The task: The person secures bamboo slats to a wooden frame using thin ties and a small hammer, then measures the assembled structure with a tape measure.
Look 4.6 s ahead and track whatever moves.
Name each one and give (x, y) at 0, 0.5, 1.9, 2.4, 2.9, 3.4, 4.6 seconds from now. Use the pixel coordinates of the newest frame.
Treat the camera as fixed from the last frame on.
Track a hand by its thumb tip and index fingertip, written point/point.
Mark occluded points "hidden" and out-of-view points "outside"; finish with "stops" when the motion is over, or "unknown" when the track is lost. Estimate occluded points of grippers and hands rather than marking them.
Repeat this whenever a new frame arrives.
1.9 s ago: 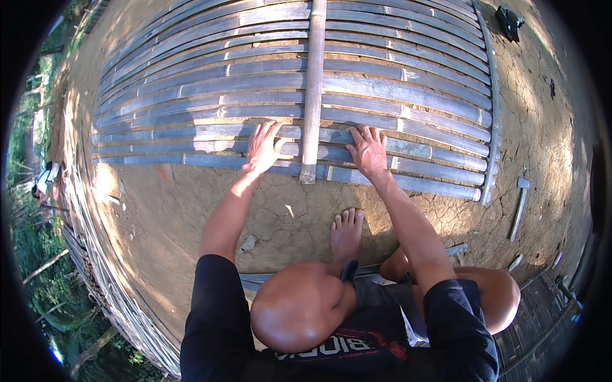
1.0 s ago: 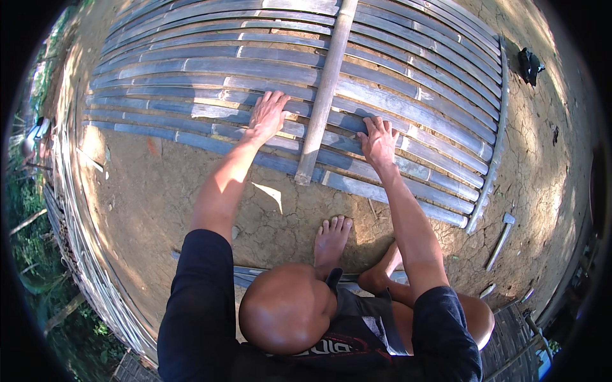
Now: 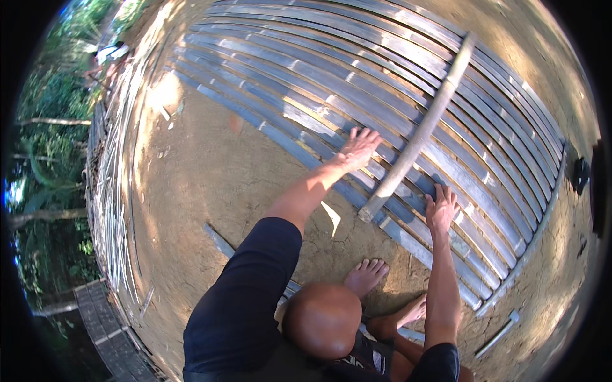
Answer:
left hand: (364, 152)/(377, 138) (369, 153)/(378, 140) (391, 181)/(394, 164) (380, 130)/(382, 115) (386, 128)/(389, 112) (367, 190)/(369, 170) (367, 270)/(371, 261)
right hand: (427, 198)/(436, 185) (428, 197)/(437, 185) (439, 186)/(448, 177) (457, 183)/(466, 167) (456, 185)/(465, 169) (450, 199)/(460, 185) (476, 213)/(484, 196)

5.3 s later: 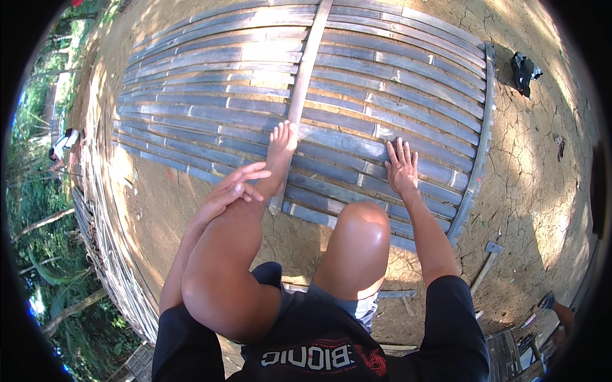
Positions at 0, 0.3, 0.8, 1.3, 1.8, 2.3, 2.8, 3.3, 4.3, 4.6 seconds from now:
green tape measure with yellow blade: hidden hidden hidden hidden (424, 307) (424, 307) (423, 295) (490, 280) hidden hidden
left hand: (259, 201)/(275, 183) (281, 150)/(295, 149) (327, 46)/(323, 28) (337, 33)/(333, 19) (336, 33)/(332, 19) (330, 29)/(323, 14) (300, 95)/(309, 72) (447, 98)/(455, 91) unknown
right hand: (388, 163)/(390, 142) (393, 170)/(398, 149) (372, 118)/(377, 108) (300, 94)/(317, 79) (299, 89)/(316, 72) (395, 146)/(410, 135) (420, 285)/(425, 301) (496, 281)/(492, 271) unknown

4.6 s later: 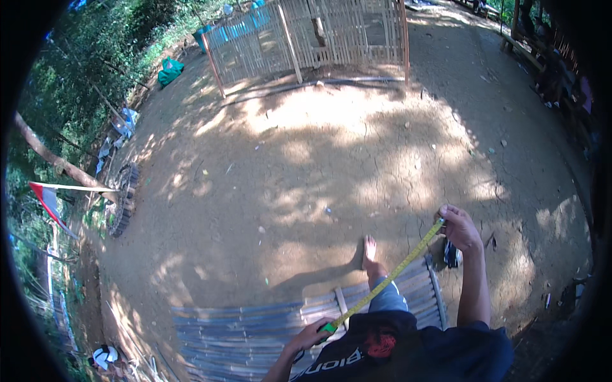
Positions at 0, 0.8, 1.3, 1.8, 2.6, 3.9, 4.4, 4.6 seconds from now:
green tape measure with yellow blade: (328, 329) (282, 110) (290, 76) (270, 57) (279, 41) (278, 44) stops
left hand: (332, 332)/(334, 321) (289, 140)/(288, 149) (296, 79)/(293, 85) (273, 66)/(271, 71) (281, 44)/(279, 48) (284, 46)/(282, 49) (280, 48)/(279, 51) (279, 48)/(279, 51)
right hand: (443, 209)/(442, 213) (414, 54)/(408, 60) (312, 72)/(307, 78) (352, 49)/(349, 51) (311, 46)/(310, 46) (285, 78)/(282, 77) (289, 67)/(288, 69) (294, 62)/(293, 64)

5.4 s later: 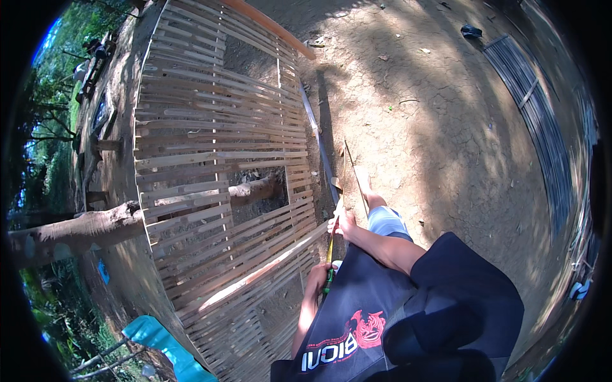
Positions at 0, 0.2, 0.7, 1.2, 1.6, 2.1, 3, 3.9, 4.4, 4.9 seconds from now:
green tape measure with yellow blade: (328, 277) (323, 284) (308, 295) (314, 289) (307, 260) (314, 250) (291, 286) (296, 272) (299, 267) (304, 262)
left hand: (329, 264)/(335, 267) (326, 277)/(332, 280) (318, 280)/(323, 284) (315, 282)/(321, 287) (308, 250)/(308, 256) (314, 242)/(317, 251) (288, 278)/(289, 278) (295, 266)/(296, 268) (298, 260)/(298, 261) (303, 256)/(302, 256)
right hand: (340, 205)/(333, 212) (348, 217)/(341, 222) (347, 221)/(344, 224) (327, 168)/(325, 173) (297, 117)/(295, 122) (293, 114)/(291, 121) (428, 192)/(429, 197) (417, 257)/(416, 259) (406, 283)/(408, 284) (402, 307)/(405, 302)

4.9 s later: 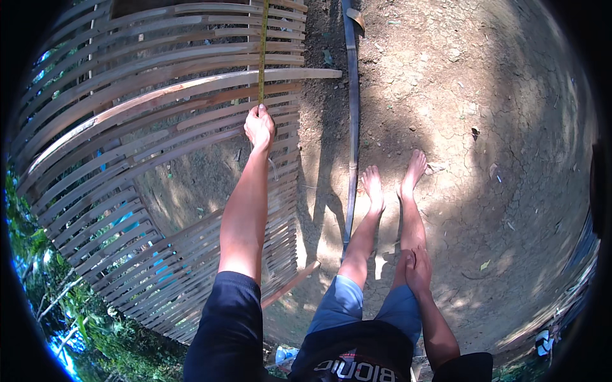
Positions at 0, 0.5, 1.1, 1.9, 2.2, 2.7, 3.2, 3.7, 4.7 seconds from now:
green tape measure with yellow blade: (262, 118) (265, 117) (264, 122) (259, 119) (244, 122) (248, 120) stops
left hand: (261, 105)/(263, 107) (264, 103)/(265, 107) (262, 108)/(264, 112) (258, 107)/(258, 108) (242, 107)/(246, 111) (248, 106)/(249, 108) stops
right hand: (410, 256)/(416, 248) (407, 251)/(413, 245) (405, 248)/(412, 240) (404, 245)/(411, 239) stops

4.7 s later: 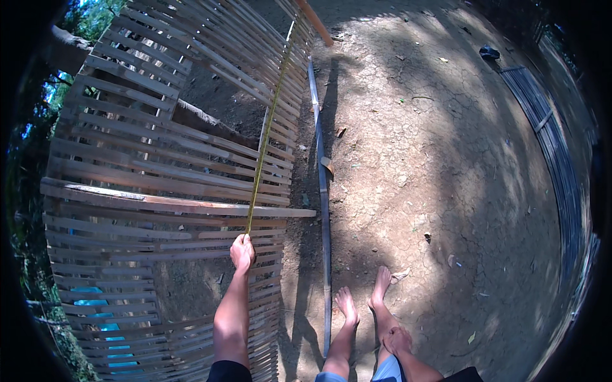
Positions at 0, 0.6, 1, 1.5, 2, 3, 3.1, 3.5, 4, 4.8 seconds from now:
green tape measure with yellow blade: (246, 246) (241, 246) (243, 247) (244, 246) (240, 246) (230, 246) (236, 245) (240, 246) (243, 247) (252, 246)
left hand: (248, 235)/(248, 238) (243, 235)/(243, 237) (244, 234)/(244, 236) (244, 234)/(244, 237) (242, 234)/(243, 239) (233, 235)/(235, 241) (238, 234)/(240, 241) (241, 235)/(242, 240) (244, 235)/(244, 239) (252, 235)/(251, 236)

